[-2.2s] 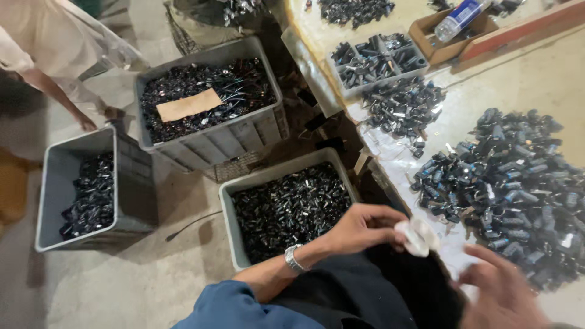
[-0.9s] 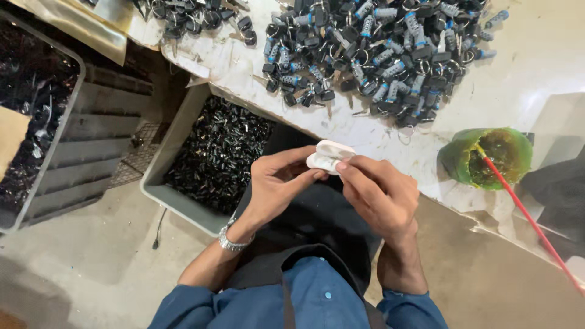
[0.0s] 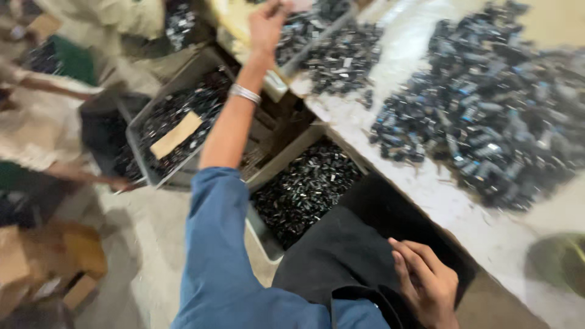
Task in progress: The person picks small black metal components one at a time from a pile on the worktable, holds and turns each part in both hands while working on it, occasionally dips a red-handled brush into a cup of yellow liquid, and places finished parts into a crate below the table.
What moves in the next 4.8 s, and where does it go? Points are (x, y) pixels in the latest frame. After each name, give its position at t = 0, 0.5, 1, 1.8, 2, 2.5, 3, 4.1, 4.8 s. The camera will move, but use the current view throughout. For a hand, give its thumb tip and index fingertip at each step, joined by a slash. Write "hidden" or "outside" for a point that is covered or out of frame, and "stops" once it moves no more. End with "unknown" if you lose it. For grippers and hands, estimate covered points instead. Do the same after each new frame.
white earbud case: (294, 4) (314, 3) (323, 8) (337, 14) stops
left hand: outside outside (326, 13)/(319, 2) outside (274, 84)/(264, 101) (422, 183)/(428, 173) (425, 172)/(417, 156) (320, 111)/(322, 102) (341, 133)/(362, 120)
right hand: (395, 252)/(395, 243) (400, 252)/(402, 242) (393, 251)/(392, 243) (424, 266)/(425, 258) (423, 265)/(424, 258) (469, 260)/(490, 243) (429, 233)/(457, 210) (446, 214)/(448, 203) (448, 229)/(461, 209)

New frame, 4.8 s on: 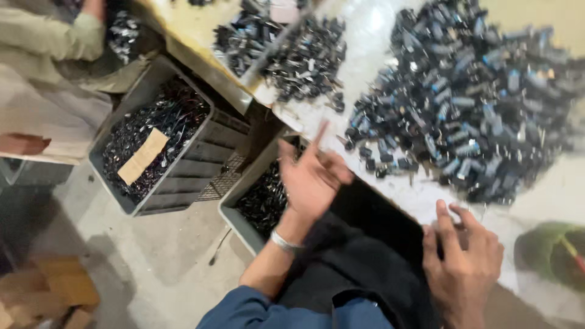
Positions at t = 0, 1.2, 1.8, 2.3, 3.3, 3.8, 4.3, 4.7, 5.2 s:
small lock cylinder with keys: hidden hidden hidden (412, 138) (437, 211) (393, 170) (375, 161) (424, 216) (448, 231)
left hand: (304, 145)/(325, 125) (401, 177)/(411, 164) (407, 165)/(409, 149) (414, 145)/(395, 103) (432, 213)/(423, 180) (383, 160)/(410, 162) (351, 141)/(375, 134) (416, 229)/(421, 209) (429, 252)/(438, 232)
right hand: (428, 228)/(438, 207) (411, 222)/(431, 198) (434, 249)/(429, 235) (427, 244)/(428, 240) (430, 229)/(436, 228) (402, 204)/(405, 196) (396, 207)/(398, 199) (443, 222)/(446, 218) (466, 242)/(463, 226)

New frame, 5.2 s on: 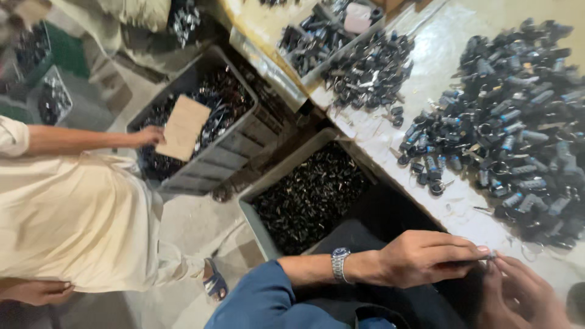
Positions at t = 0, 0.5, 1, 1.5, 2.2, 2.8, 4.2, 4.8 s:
small lock cylinder with keys: (482, 258) (474, 257) (470, 259) (455, 264) (448, 294) (498, 328) (482, 266) (479, 262)
left hand: (468, 271)/(483, 252) (460, 271)/(468, 252) (459, 272)/(467, 252) (431, 278)/(439, 257) (423, 297)/(442, 294) (490, 324)/outside (475, 276)/(488, 255) (472, 268)/(490, 254)
right hand: (492, 276)/(491, 259) (489, 264)/(489, 263) (481, 265)/(483, 265) (475, 281)/(482, 282) (459, 302)/(465, 302) outside (500, 277)/(517, 280) outside

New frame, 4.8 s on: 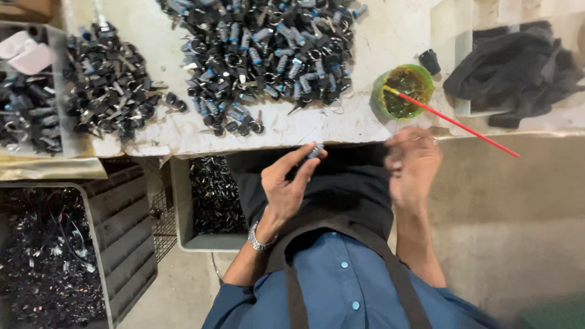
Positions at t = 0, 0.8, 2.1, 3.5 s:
small lock cylinder with keys: (314, 153) (330, 137) (265, 143) (187, 162)
red-handled brush: (452, 122) (428, 144) (444, 125) hidden
left hand: (315, 160)/(313, 142) (331, 146)/(327, 125) (265, 151)/(255, 126) (195, 167)/(174, 158)
right hand: (397, 133)/(401, 132) (462, 150)/(444, 143) (304, 181)/(305, 168) (338, 143)/(340, 124)

